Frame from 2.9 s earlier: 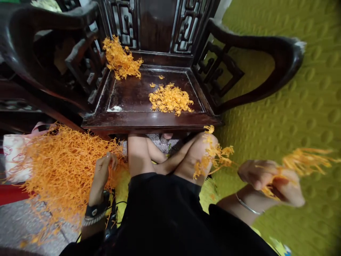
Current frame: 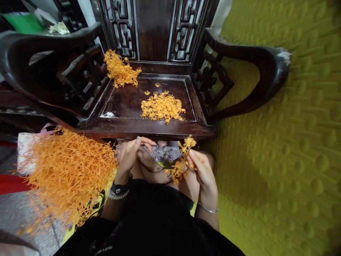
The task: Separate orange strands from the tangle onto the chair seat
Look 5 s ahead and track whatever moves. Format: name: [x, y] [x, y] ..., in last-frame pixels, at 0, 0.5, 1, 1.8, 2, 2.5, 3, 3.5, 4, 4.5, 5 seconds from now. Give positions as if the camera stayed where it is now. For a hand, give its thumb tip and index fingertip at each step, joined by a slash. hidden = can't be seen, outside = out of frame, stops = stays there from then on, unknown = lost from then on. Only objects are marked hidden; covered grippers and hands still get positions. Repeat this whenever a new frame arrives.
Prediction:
orange plastic flower sprig: [181, 164] [165, 160] [179, 159] [192, 138] [185, 140] [160, 166] [177, 176] [188, 175] [177, 167] [165, 170] [169, 166]
left hand: [139, 137]/[153, 143] [156, 133]/[158, 150] [142, 86]/[142, 91] [202, 156]/[188, 116] [174, 128]/[181, 121] [152, 117]/[151, 135] [79, 52]/[109, 89] [172, 85]/[170, 91] [181, 113]/[169, 133] [153, 90]/[150, 115] [175, 83]/[169, 104]
right hand: [189, 150]/[193, 166] [159, 156]/[165, 169] [191, 144]/[184, 156] [231, 143]/[197, 118] [205, 147]/[199, 122] [161, 154]/[160, 164] [186, 160]/[181, 174] [205, 142]/[198, 150] [188, 140]/[180, 148] [172, 145]/[167, 152] [180, 140]/[175, 146]

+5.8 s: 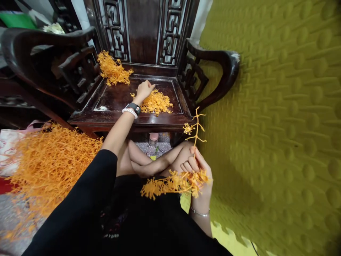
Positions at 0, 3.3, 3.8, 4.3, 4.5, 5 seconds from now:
orange plastic flower sprig: [186, 174] [194, 166] [196, 187] [199, 224] [167, 209] [161, 180]
right hand: [194, 149]/[196, 160] [213, 144]/[210, 154] [224, 164]/[218, 169] [220, 193]/[215, 208] [175, 188]/[179, 204] [171, 163]/[177, 181]

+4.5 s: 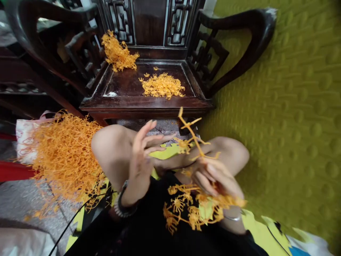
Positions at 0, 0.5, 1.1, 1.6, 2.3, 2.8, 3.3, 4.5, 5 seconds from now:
orange plastic flower sprig: [200, 185] [188, 158] [200, 136] [203, 94] [185, 94] [185, 96] [254, 83] [205, 93] [206, 86]
left hand: [145, 153]/[150, 126] [171, 106]/[171, 127] [105, 45]/[121, 74] [186, 72]/[184, 69] [174, 88]/[176, 93] [159, 83]/[152, 101] [107, 58]/[118, 85] [168, 83]/[164, 98] [157, 81]/[156, 92]
right hand: [208, 163]/[212, 180] [197, 141]/[203, 160] [205, 120]/[208, 138] [211, 80]/[202, 93] [190, 84]/[185, 86] [189, 81]/[188, 93] [266, 71]/[241, 87] [216, 79]/[212, 90] [220, 76]/[216, 91]

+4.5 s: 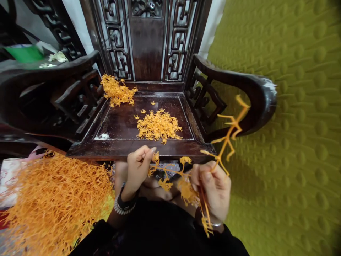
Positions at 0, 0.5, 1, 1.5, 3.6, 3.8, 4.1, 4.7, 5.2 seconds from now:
orange plastic flower sprig: [194, 178] [194, 177] [195, 173] [235, 169] hidden [235, 221] [206, 195] [208, 178] [208, 190]
left hand: [153, 148]/[149, 163] [139, 151]/[139, 159] [137, 147]/[138, 160] [141, 125]/[141, 124] [145, 212]/[140, 229] [146, 181]/[152, 189] [142, 156]/[158, 157] [176, 177]/[166, 184] [176, 207]/[163, 216]
right hand: [206, 168]/[202, 178] [211, 177]/[207, 188] [205, 168]/[200, 180] [260, 159]/[241, 173] unknown

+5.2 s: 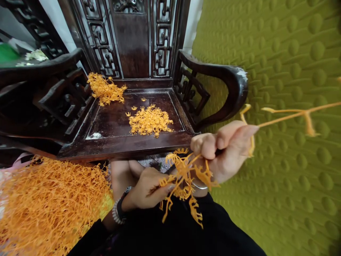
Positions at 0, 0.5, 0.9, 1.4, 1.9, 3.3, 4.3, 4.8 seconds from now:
orange plastic flower sprig: [194, 164] [227, 147] [228, 140] [193, 127] [200, 151] [208, 152] [185, 170] [176, 180]
left hand: [170, 185]/[160, 196] [145, 123]/[140, 136] [156, 117]/[151, 110] [190, 136]/[185, 120] [170, 137]/[175, 142] [170, 130]/[172, 125] [167, 158]/[172, 153] [154, 152]/[154, 157]
right hand: [266, 115]/[228, 140] [307, 83]/[259, 115] [271, 93]/[246, 118] [204, 101]/[193, 116] [206, 128]/[196, 145] [228, 135]/[215, 145] [202, 152]/[194, 149] [181, 183]/[186, 193]

